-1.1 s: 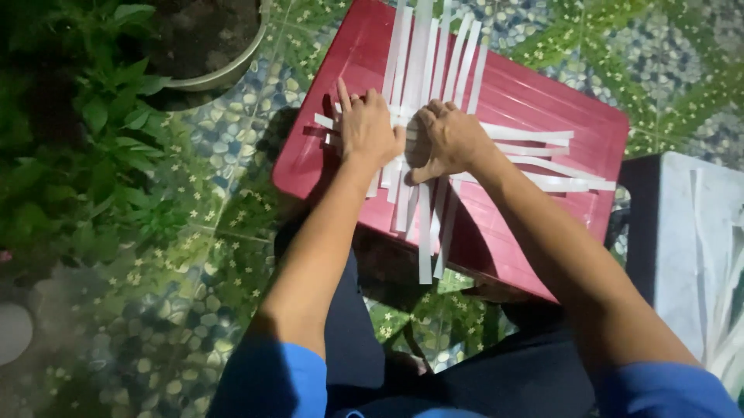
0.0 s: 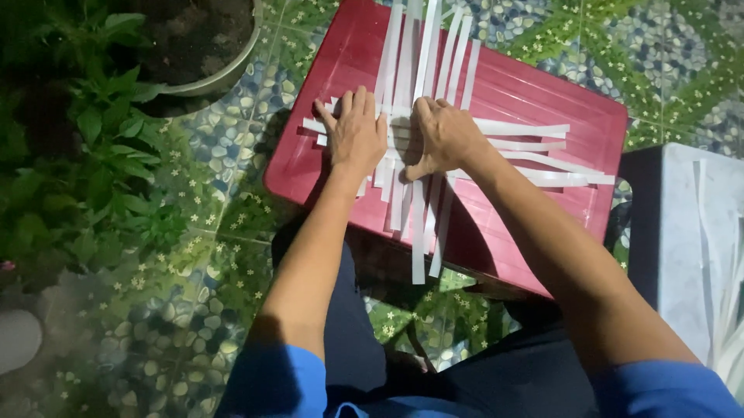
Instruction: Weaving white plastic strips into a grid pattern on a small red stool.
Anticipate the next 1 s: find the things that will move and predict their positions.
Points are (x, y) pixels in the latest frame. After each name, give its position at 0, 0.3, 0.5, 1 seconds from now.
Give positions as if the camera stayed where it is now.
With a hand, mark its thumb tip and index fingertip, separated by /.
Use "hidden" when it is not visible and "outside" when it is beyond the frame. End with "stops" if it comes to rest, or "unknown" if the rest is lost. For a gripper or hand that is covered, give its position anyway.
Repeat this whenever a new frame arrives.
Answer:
left hand: (381, 116)/(372, 98) (377, 110)/(371, 103) (375, 114)/(368, 104) (425, 165)/(428, 135)
right hand: (405, 182)/(424, 122) (408, 179)/(424, 123) (409, 179)/(425, 123) (416, 171)/(421, 121)

